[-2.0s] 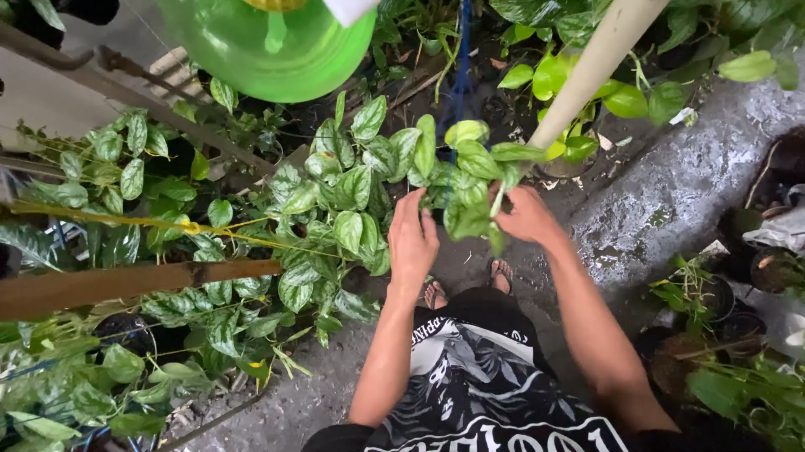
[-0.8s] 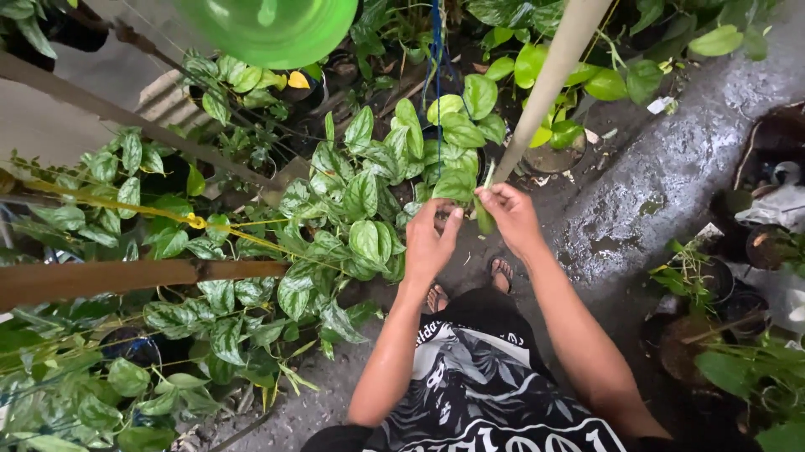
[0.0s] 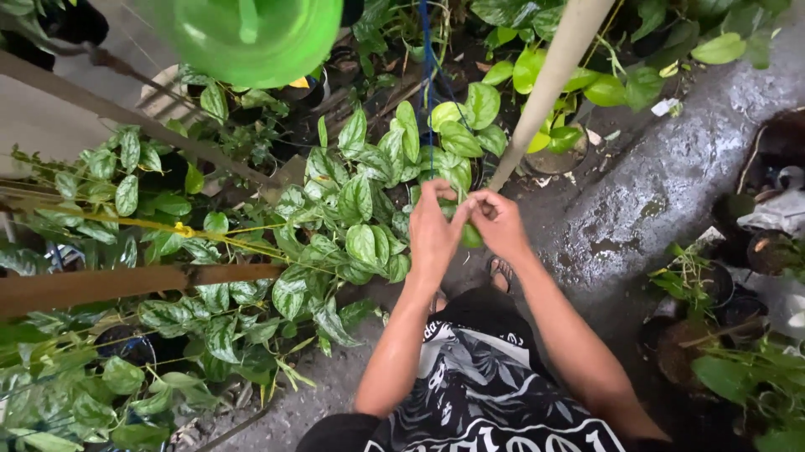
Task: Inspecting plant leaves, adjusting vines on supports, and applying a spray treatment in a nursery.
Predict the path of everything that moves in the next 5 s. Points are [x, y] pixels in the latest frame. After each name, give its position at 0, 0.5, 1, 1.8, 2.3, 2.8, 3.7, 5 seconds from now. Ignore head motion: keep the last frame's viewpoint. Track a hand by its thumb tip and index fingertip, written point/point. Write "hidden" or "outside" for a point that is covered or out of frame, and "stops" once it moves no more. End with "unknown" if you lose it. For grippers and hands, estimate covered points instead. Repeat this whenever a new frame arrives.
left hand: [471, 205]/[448, 188] [450, 194]/[452, 189] [453, 197]/[458, 189] [457, 198]/[459, 186] [449, 210]/[431, 189] [436, 209]/[442, 196] [456, 228]/[457, 222] [446, 210]/[445, 196]
right hand: [466, 206]/[464, 206] [474, 196]/[470, 206] [469, 193]/[471, 193] [468, 198]/[472, 188] [480, 209]/[478, 199] [489, 215]/[492, 192] [482, 185]/[488, 168] [475, 183]/[497, 153]

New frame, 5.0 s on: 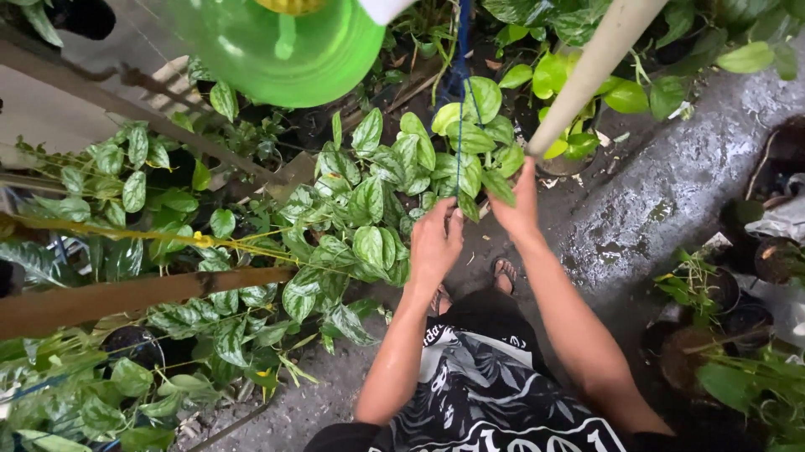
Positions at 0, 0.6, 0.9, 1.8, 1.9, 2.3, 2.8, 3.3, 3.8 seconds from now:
green spray bottle: [284, 38] [284, 38] [284, 38] [284, 38] [284, 38] [284, 38] [280, 0] [539, 103] [637, 255]
hanging plant with blue string: [474, 151] [471, 150] [469, 149] [473, 153] [474, 154] [471, 165] [455, 197] [465, 204] [517, 135]
right hand: [489, 188]/[513, 159] [488, 186]/[501, 164] [490, 207]/[485, 184] [485, 223]/[483, 199] [485, 227]/[486, 202] [484, 251]/[475, 219] [208, 75]/outside [589, 169]/outside [626, 253]/[668, 190]

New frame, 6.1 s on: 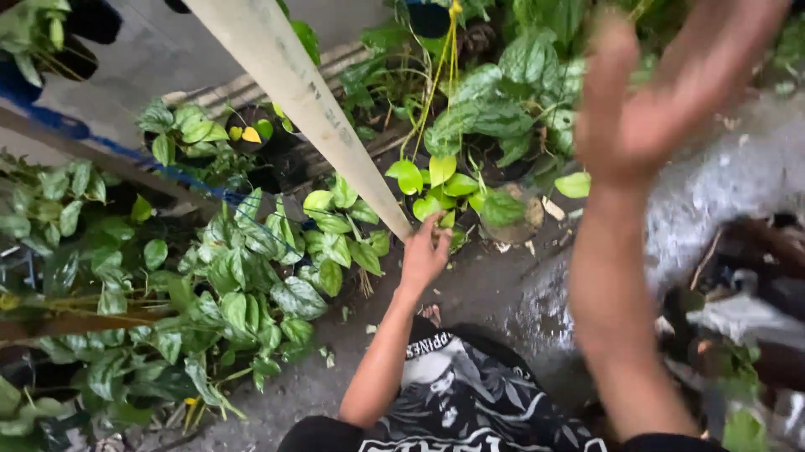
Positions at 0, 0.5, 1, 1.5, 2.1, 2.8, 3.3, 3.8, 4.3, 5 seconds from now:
lime pothos in hanging pot with yellow string: [438, 198] [442, 213] [441, 216] [448, 211] [440, 211] [462, 228] [456, 257] [443, 272] [445, 280] [441, 264]
left hand: [447, 237]/[444, 214] [460, 255]/[466, 231] [437, 243]/[436, 236] [447, 231]/[439, 219] [460, 240]/[457, 229] [431, 249]/[427, 240] [422, 274]/[413, 255] [402, 268]/[407, 250] [415, 252]/[426, 252] [457, 284]/[447, 252]

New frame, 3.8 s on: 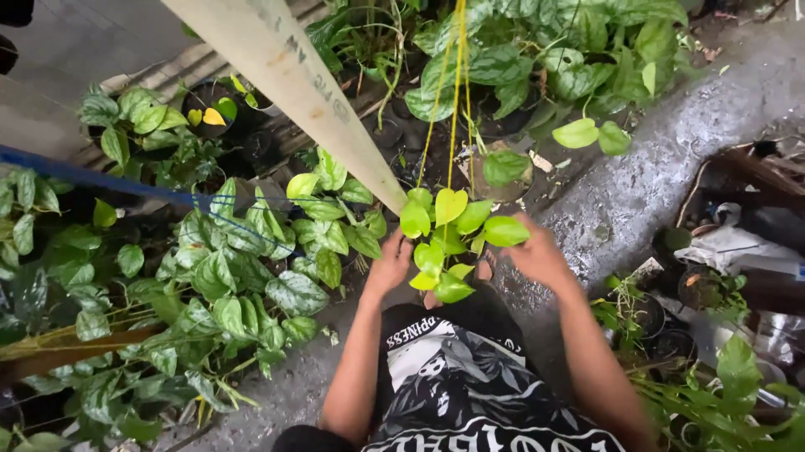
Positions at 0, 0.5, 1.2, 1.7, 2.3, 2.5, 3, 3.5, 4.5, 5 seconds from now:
lime pothos in hanging pot with yellow string: [449, 242] [452, 251] [448, 236] [447, 219] [448, 217] [449, 215] [453, 202] stops
small pale withered leaf: hidden hidden hidden [470, 218] [471, 218] [472, 217] hidden hidden [500, 195] [514, 171]
left hand: [406, 243]/[408, 223] [417, 225]/[428, 223] [472, 258]/[457, 225] [447, 241]/[451, 227] [444, 231]/[448, 225] [444, 232]/[448, 226] [448, 231]/[455, 223] [461, 229]/[459, 205] [460, 234]/[460, 222] [449, 229]/[449, 217]
right hand: [500, 237]/[502, 231] [491, 225]/[475, 210] [488, 237]/[484, 232] [498, 208]/[493, 204] [489, 213]/[501, 214] [490, 211]/[501, 214] [489, 225]/[499, 216] [509, 198]/[505, 204] [503, 195]/[506, 192] [525, 174]/[522, 167]

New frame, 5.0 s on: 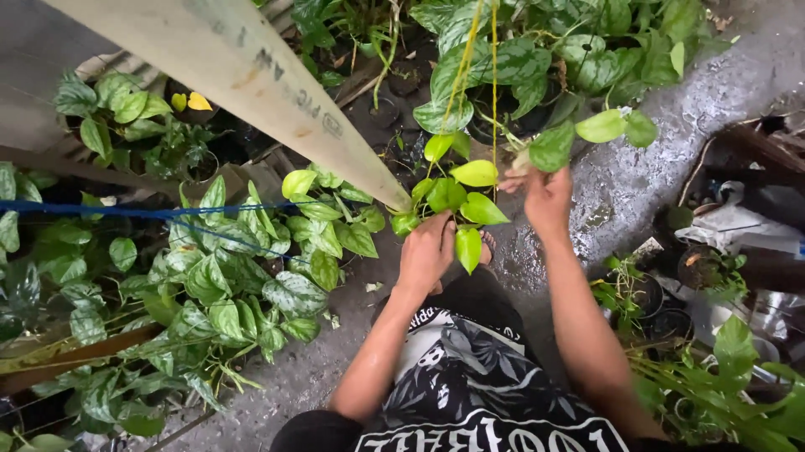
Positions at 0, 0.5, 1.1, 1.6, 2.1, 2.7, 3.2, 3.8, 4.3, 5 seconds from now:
lime pothos in hanging pot with yellow string: [450, 198] [454, 195] [449, 187] [452, 192] [451, 190] [445, 186] [449, 185] stops
left hand: [451, 224]/[451, 212] [448, 227]/[455, 195] [440, 231]/[450, 199] [446, 217]/[452, 198] [451, 237]/[462, 231] [453, 236]/[465, 228] [449, 237]/[463, 207] [444, 226]/[454, 193] stops
right hand: [532, 167]/[529, 159] [491, 226]/[479, 211] [476, 210]/[477, 203] [479, 216]/[478, 218] [471, 201]/[478, 219] [468, 189]/[466, 185] [478, 204]/[467, 197] [478, 221]/[481, 205] [460, 229]/[466, 198] [469, 209]/[472, 204]

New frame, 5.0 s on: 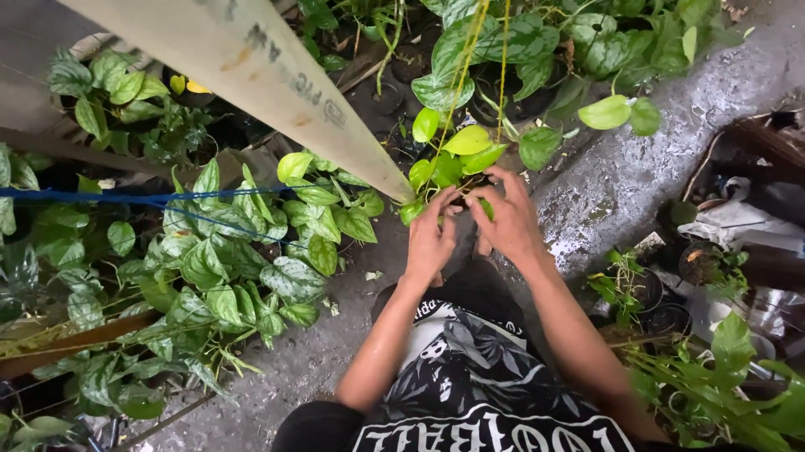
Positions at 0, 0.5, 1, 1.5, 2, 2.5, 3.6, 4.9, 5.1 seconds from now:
lime pothos in hanging pot with yellow string: [453, 172] [449, 169] [453, 171] [452, 173] [447, 169] [448, 173] [447, 166] [429, 138] [429, 138]
small yellow-green leaf: hidden [486, 185] [540, 178] hidden hidden hidden hidden hidden hidden
vine with broad green leaf: [538, 147] [538, 147] [538, 147] [538, 147] [538, 147] [538, 147] [538, 147] [613, 104] [576, 150]
left hand: [448, 213]/[455, 185] [446, 210]/[448, 181] [447, 212]/[447, 183] [451, 213]/[456, 184] [458, 224]/[469, 206] [465, 232]/[477, 216] [458, 217]/[467, 190] [492, 119]/[488, 112] [492, 114]/[483, 105]
right hand: [469, 200]/[473, 195] [493, 184]/[490, 182] [555, 172]/[553, 168] [512, 184]/[513, 175] [467, 182]/[468, 177] [472, 184]/[468, 185] [486, 199]/[475, 179] [621, 106]/[620, 98] [620, 123]/[596, 115]

